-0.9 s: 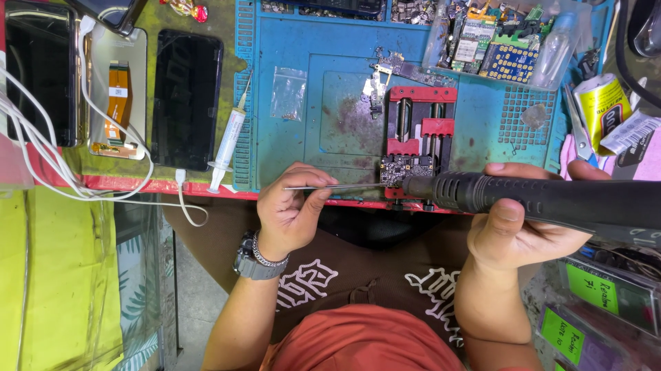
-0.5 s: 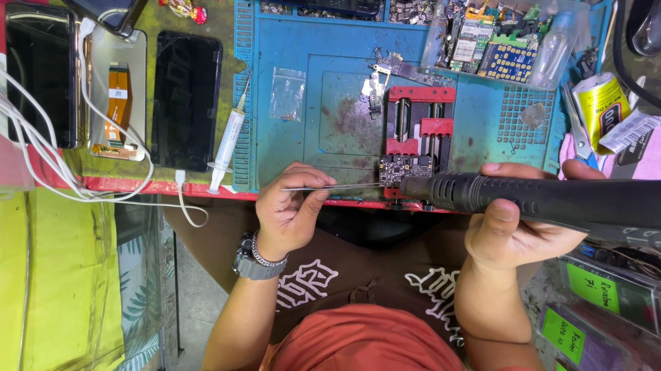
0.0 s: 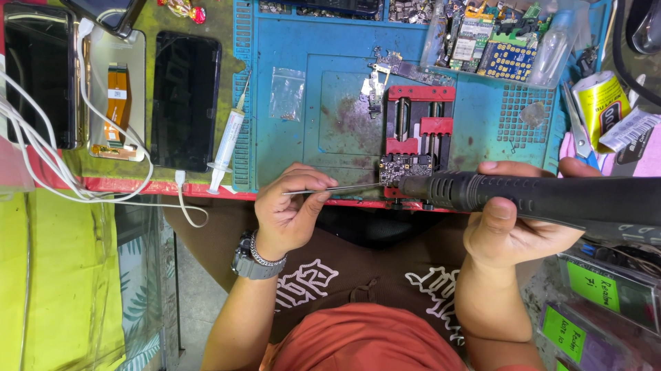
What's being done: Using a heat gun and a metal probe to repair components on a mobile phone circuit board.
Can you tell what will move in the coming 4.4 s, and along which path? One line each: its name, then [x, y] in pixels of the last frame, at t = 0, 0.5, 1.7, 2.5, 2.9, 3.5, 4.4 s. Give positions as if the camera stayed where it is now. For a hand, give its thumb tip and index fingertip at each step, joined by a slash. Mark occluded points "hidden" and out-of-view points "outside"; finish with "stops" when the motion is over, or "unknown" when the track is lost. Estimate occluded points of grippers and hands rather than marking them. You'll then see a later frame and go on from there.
black heat gun: [536, 198] [532, 196] [539, 194] [558, 204] [553, 206] [529, 201] [526, 196]
left hand: [327, 192]/[324, 188] [327, 192]/[322, 189] [326, 192]/[320, 190] [323, 189]/[316, 188] [338, 194]/[333, 190] [341, 198]/[335, 194] [336, 196]/[332, 192]
right hand: [501, 205]/[556, 176] [496, 202]/[548, 173] [509, 200]/[563, 176] [541, 211]/[602, 186] [518, 207]/[562, 183] [488, 205]/[564, 174] [492, 201]/[559, 170]

